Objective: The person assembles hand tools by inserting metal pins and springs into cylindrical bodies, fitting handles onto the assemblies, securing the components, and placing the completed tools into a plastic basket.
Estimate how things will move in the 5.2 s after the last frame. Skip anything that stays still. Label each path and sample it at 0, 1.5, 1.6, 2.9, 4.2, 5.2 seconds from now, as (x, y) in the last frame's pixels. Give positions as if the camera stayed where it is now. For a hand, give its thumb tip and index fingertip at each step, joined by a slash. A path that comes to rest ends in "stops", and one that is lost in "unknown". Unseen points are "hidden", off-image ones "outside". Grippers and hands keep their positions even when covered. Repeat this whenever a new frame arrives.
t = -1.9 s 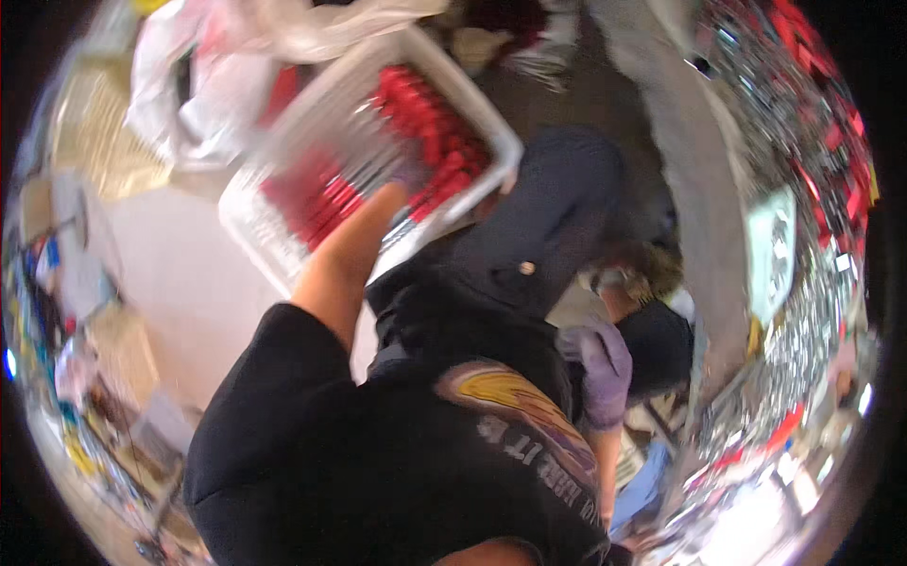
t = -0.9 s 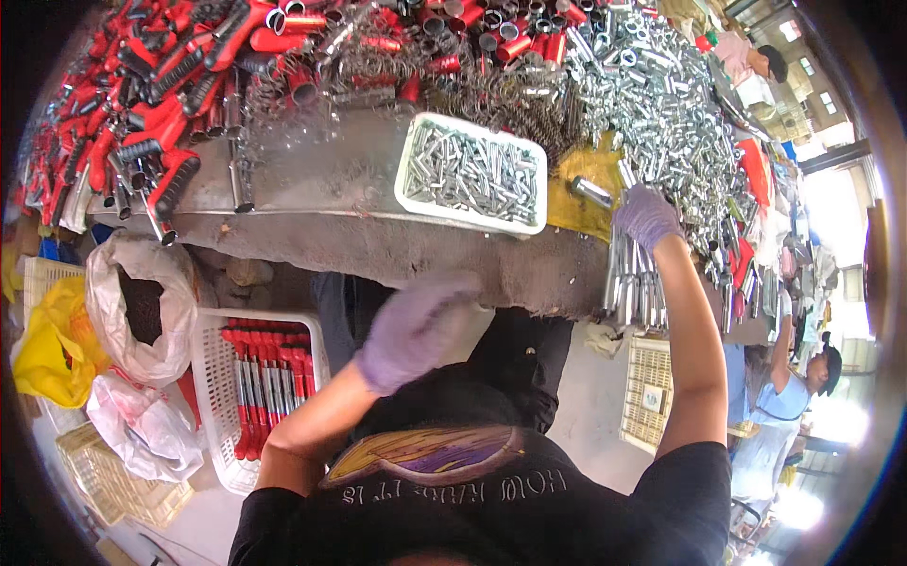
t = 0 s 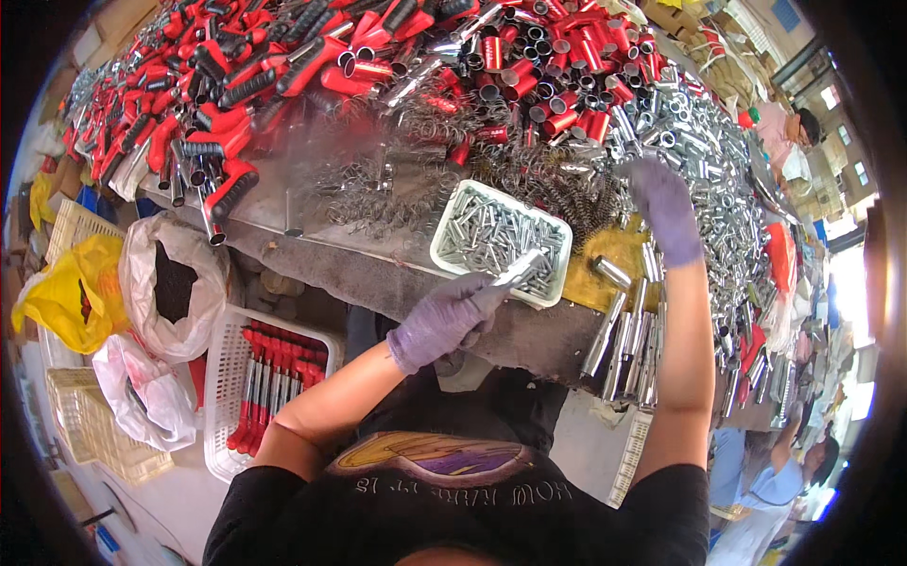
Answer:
slim steel inner barrel: (517, 269) (502, 291) (509, 291) (500, 374) (449, 350) hidden
chrome outer tube: hidden (584, 118) (603, 127) (536, 315) (471, 298) (485, 333)
left hand: (501, 298)/(501, 301) (487, 308)/(490, 292) (487, 307)/(490, 292) (524, 335)/(538, 341) (465, 320)/(478, 314) (498, 353)/(489, 311)
right hand: (625, 175)/(618, 173) (597, 125)/(583, 121) (609, 135)/(595, 128) (558, 259)/(545, 273) (484, 308)/(491, 294) (506, 344)/(507, 306)

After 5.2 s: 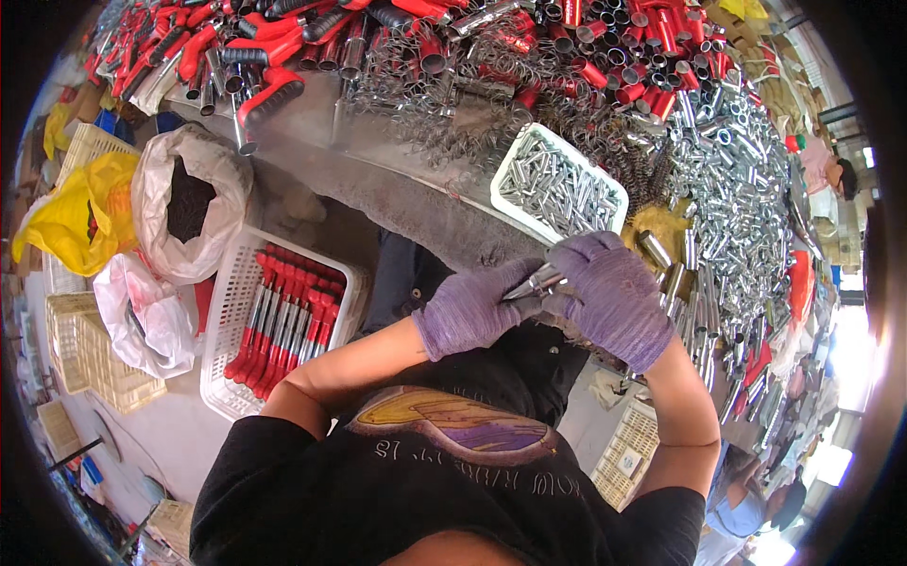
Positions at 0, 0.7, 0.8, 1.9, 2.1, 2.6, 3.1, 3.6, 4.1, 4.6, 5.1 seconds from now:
chrome outer tube: (533, 283) (552, 317) (549, 315) (496, 259) (549, 272) (544, 209) (536, 197) (548, 281) (539, 229) (531, 229) (492, 209)
red metal sleeve: hidden hidden hidden hidden hidden hidden (613, 42) (592, 275) (582, 210) (577, 220) (532, 192)
left hand: (544, 306)/(538, 261) (531, 342)/(535, 305) (529, 338)/(535, 310) (486, 200)/(487, 196) (508, 268)/(528, 232) (539, 239)/(542, 191) (521, 229)/(532, 192) (568, 308)/(580, 253) (568, 261)/(566, 185) (558, 259)/(573, 206) (525, 235)/(523, 185)
right hand: (554, 298)/(560, 259) (578, 340)/(584, 306) (572, 341)/(579, 305) (515, 302)/(527, 269) (542, 293)/(566, 261) (599, 35)/(596, 27) (622, 25)/(629, 21) (629, 273)/(629, 233) (653, 176)/(664, 173) (669, 226)/(655, 194) (519, 0)/outside

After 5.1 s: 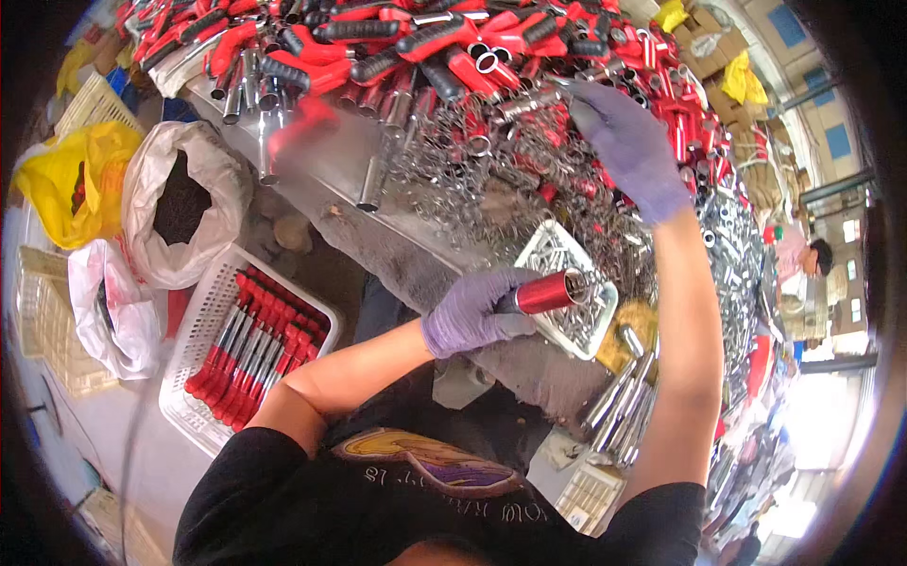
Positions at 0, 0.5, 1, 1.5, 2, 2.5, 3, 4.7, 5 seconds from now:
chrome outer tube: (507, 301) (508, 314) (528, 325) (551, 361) (550, 374) (541, 382) (525, 385) (524, 351) (523, 350)
red metal sleeve: (547, 293) (548, 310) (572, 334) (594, 377) (583, 385) (571, 396) (555, 401) (552, 374) (552, 375)
steel coil spring: (587, 282) (597, 300) (623, 343) hidden hidden hidden hidden hidden hidden
red and black pistol-grip handle: hidden (524, 41) (718, 352) (658, 399) (646, 400) (629, 422) (600, 432) (593, 414) (597, 416)
left hand: (535, 331)/(538, 284) (532, 342)/(544, 295) (540, 363)/(555, 313) (553, 387)/(572, 346) (546, 387)/(555, 354) (541, 404)/(548, 372) (526, 395)/(544, 367) (504, 341)/(529, 326) (502, 334)/(529, 327)
right hand: (582, 113)/(580, 89) (549, 61)/(525, 30) (704, 390)/(724, 320) (641, 420)/(654, 384) (632, 419)/(644, 387) (616, 442)/(631, 408) (596, 450)/(612, 419) (590, 429)/(581, 429) (590, 441)/(587, 407)

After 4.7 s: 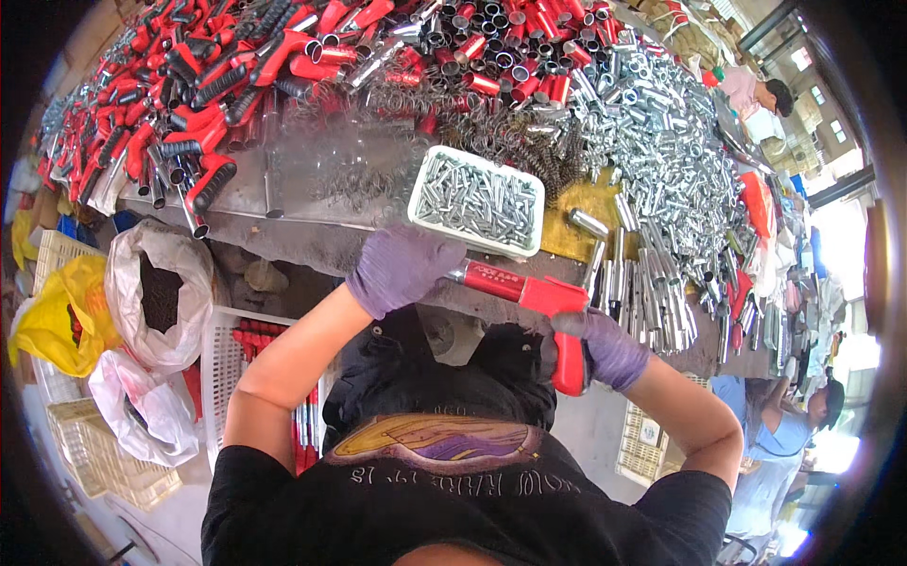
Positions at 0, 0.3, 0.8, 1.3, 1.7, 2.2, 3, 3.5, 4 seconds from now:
slim steel inner barrel: hidden hidden (280, 164) (502, 289) (529, 255) (515, 279) (526, 280) hidden hidden
chrome outer tube: (453, 270) (442, 268) (364, 222) (485, 297) (497, 281) (490, 290) (499, 292) (500, 297) (502, 306)
red metal sleeve: (493, 280) (486, 279) (430, 248) hidden hidden hidden hidden hidden hidden
red and black pistol-grip handle: (558, 303) (557, 302) (509, 291) (438, 298) (402, 302) (401, 304) (400, 301) (396, 307) (394, 309)
small steel nozzle tip: hidden hidden hidden hidden (546, 233) (533, 266) (546, 271) (546, 273) hidden
steel end cap: hidden hidden hidden hidden hidden hidden (601, 216) (521, 282) (527, 294)
left hand: (439, 273)/(452, 247) (428, 265)/(444, 245) (304, 154)/(312, 172) (510, 328)/(504, 300) (518, 303)/(508, 279) (518, 309)/(496, 292) (519, 312)/(522, 280) (520, 319)/(517, 287) (521, 325)/(513, 303)
right hand: (556, 317)/(553, 323) (550, 327)/(541, 296) (513, 297)/(517, 249) (605, 165)/(603, 155) (545, 235)/(536, 220) (572, 151)/(571, 147) (608, 239)/(594, 192) (522, 301)/(511, 265) (541, 304)/(539, 268)

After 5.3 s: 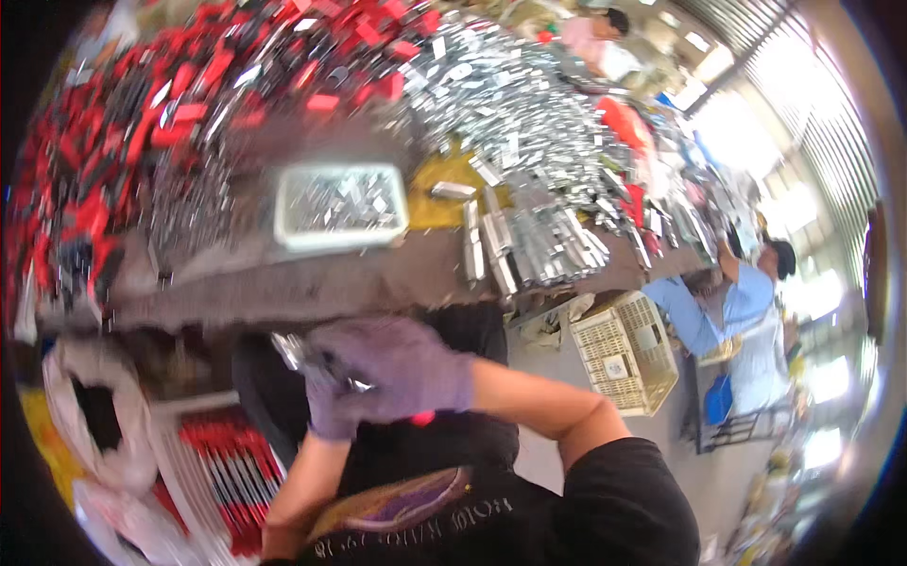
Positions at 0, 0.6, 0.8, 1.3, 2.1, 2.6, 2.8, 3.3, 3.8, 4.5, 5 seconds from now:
chrome outer tube: (323, 366) (380, 371) (385, 367) (383, 364) (381, 364) hidden hidden hidden (375, 340) (235, 486) hidden
red and black pistol-grip handle: (422, 417) (423, 380) (420, 378) (423, 373) (424, 372) hidden hidden hidden (463, 400) (279, 468) (253, 427)
small steel nozzle tip: (279, 341) hidden hidden hidden hidden hidden hidden hidden (312, 307) (222, 501) hidden
steel end cap: (295, 352) (366, 368) (369, 363) (368, 361) (365, 361) hidden hidden hidden (347, 325) (226, 496) hidden
left hand: (329, 345)/(345, 335) (400, 367)/(409, 370) (401, 366)/(415, 371) (412, 379)/(417, 379) (411, 369)/(420, 375) (470, 369)/(462, 349) (436, 378)/(439, 361) (433, 376)/(433, 370) (327, 295)/(333, 288) (271, 470)/(246, 445) (262, 450)/(245, 436)
right hand: (349, 403)/(334, 350) (421, 397)/(413, 367) (415, 393)/(412, 366) (419, 388)/(413, 362) (419, 387)/(415, 359) (448, 384)/(443, 366) (401, 369)/(397, 350) (397, 364)/(392, 345) (454, 361)/(441, 378) (259, 462)/(257, 454) (312, 440)/(306, 429)

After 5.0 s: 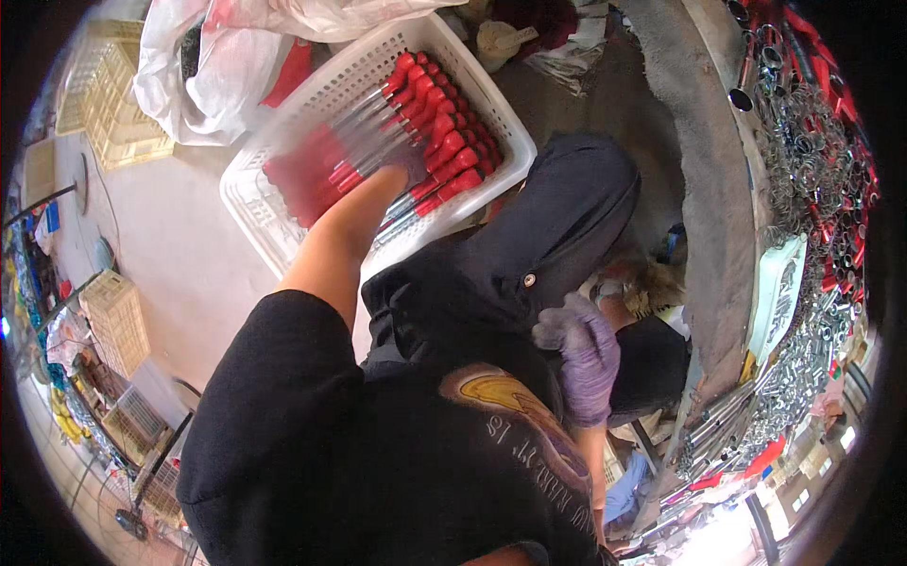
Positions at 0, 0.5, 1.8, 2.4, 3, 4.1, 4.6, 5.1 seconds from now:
slim steel inner barrel: hidden hidden (774, 296) (775, 313) (772, 320) (744, 376) (748, 384) (707, 352)
red and black pistol-grip handle: (442, 141) (431, 126) hidden hidden hidden hidden hidden hidden
slim steel inner barrel: hidden hidden (774, 296) (775, 313) (772, 320) (744, 376) (748, 384) (707, 352)
chrome outer tube: hidden hidden hidden hidden hidden (785, 370) (763, 380) (749, 335)
left hand: (421, 161)/(424, 134) (407, 131)/(418, 114) (764, 317)/(768, 290) (767, 327)/(772, 305) (766, 325)/(763, 301) (777, 367)/(743, 369) (764, 397)/(743, 388) (743, 353)/(724, 345)
right hand: (572, 325)/(570, 299) (697, 374)/(707, 361) (822, 276)/(832, 257) (820, 301)/(823, 281) (810, 258)/(814, 237) (824, 373)/(815, 351) (795, 355)/(783, 348) (780, 286)/(781, 275)

